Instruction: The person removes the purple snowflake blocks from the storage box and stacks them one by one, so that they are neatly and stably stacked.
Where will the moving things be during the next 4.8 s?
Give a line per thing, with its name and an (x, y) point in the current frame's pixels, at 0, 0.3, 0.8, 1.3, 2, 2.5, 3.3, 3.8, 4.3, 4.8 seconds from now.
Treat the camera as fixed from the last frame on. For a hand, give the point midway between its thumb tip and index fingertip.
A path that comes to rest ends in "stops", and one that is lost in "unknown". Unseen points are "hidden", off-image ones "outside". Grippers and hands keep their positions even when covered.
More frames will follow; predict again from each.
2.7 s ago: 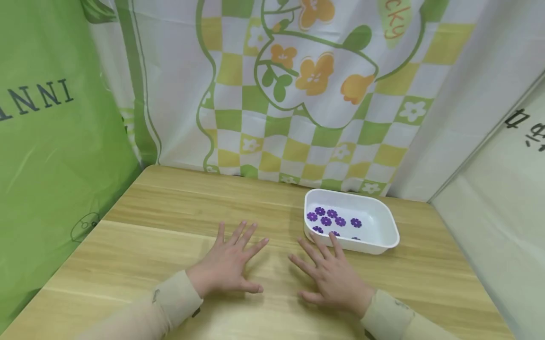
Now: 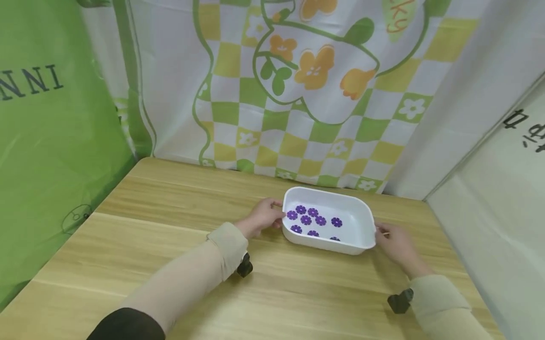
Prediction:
white plastic storage box: (329, 220) (317, 221) (298, 227) (290, 232) stops
left hand: (288, 210) (276, 213) (256, 219) (247, 224) (247, 224) (247, 224) (247, 223) (260, 199) (296, 222) (305, 240)
right hand: (377, 226) (366, 228) (349, 236) (328, 229) (324, 231) stops

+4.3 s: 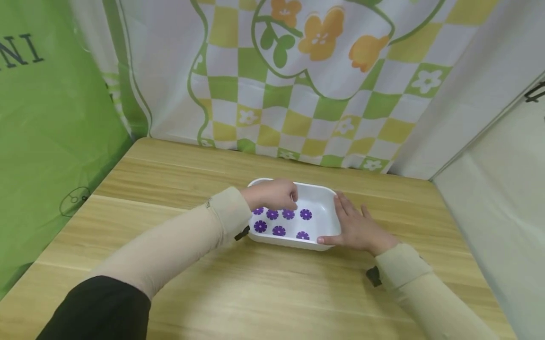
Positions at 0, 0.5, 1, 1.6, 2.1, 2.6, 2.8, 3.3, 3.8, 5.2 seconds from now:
purple snowflake block: (302, 236) (302, 236) (302, 236) (301, 229) (300, 222) (272, 204) (267, 205) (237, 190) (220, 199) (221, 202)
left hand: (299, 206) (309, 224) (307, 232) (307, 229) (304, 216) (274, 199) (269, 198) (239, 186) (220, 193) (222, 198)

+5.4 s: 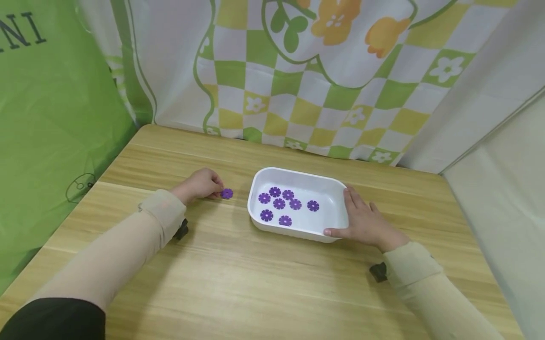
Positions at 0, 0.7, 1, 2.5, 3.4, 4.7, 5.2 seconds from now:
purple snowflake block: (313, 206) (313, 206) (313, 206) (313, 206) (315, 207) (298, 180) (265, 168)
left hand: (227, 189) (270, 166) (313, 171) (314, 205) (314, 204) (297, 178) (265, 165)

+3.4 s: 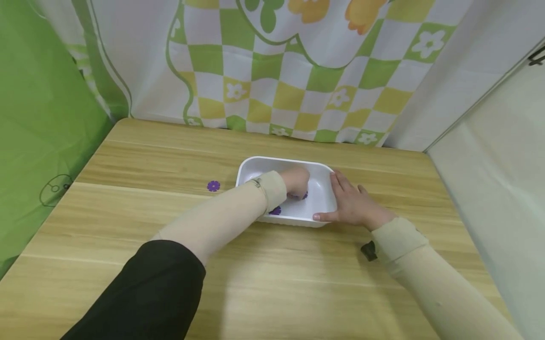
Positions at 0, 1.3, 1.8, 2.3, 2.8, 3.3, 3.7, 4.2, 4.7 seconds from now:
purple snowflake block: (303, 195) (283, 168) (248, 159) (217, 163) (208, 184) (213, 186) stops
left hand: (302, 192) (283, 167) (249, 156) (219, 160) (211, 179) (214, 182) (216, 182) (217, 170) (266, 167)

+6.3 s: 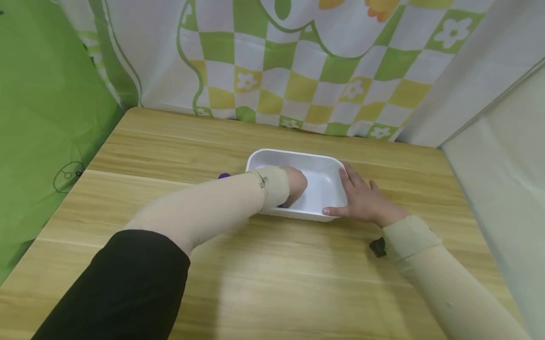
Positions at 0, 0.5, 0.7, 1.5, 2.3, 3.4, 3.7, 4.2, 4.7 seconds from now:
purple snowflake block: hidden hidden hidden (299, 167) (257, 141) (216, 166) (214, 167) (215, 169) (219, 172)
left hand: (288, 199) (298, 195) (295, 197) (296, 166) (255, 140) (217, 160) (217, 162) (217, 164) (222, 168)

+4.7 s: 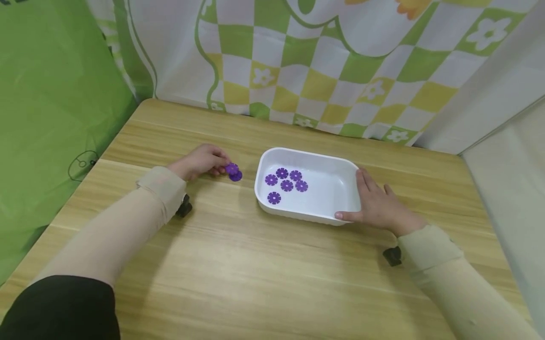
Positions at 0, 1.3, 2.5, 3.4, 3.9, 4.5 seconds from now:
purple snowflake block: (273, 197) (273, 197) (273, 197) (281, 200) (285, 201) (312, 159)
left hand: (234, 164) (237, 161) (306, 182) (304, 191) (292, 194) (309, 159)

